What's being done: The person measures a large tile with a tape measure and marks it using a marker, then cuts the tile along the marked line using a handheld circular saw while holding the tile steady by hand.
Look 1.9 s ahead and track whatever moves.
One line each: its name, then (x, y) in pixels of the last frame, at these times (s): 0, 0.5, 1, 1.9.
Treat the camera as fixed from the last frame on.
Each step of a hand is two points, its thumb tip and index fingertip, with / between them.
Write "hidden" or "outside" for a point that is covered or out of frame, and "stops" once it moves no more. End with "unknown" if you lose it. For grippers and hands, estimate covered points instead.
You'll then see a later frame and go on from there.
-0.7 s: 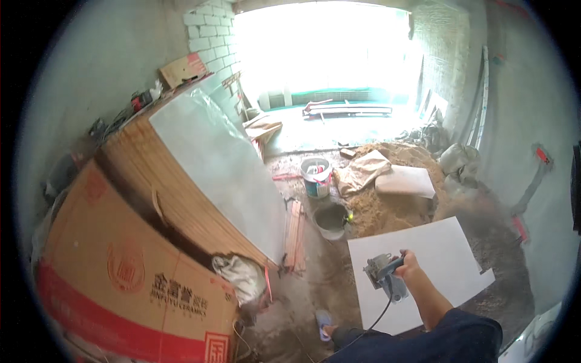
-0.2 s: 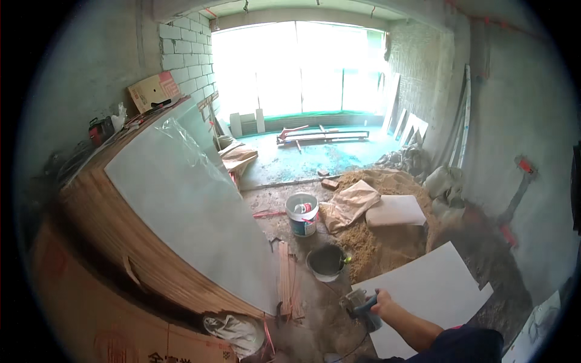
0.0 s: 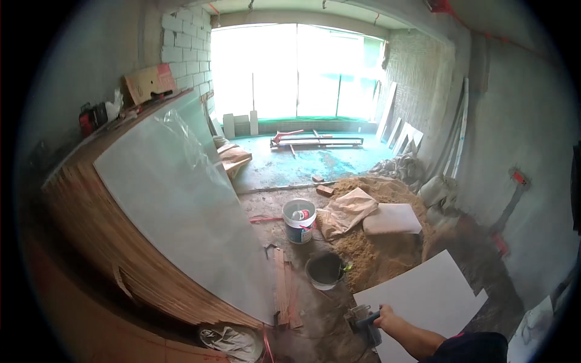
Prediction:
handheld circular saw: (364, 324) (347, 324) (299, 335) (284, 334)
right hand: (381, 302)/(375, 305) (367, 313)/(362, 316) (313, 330)/(310, 333) (348, 362)/outside

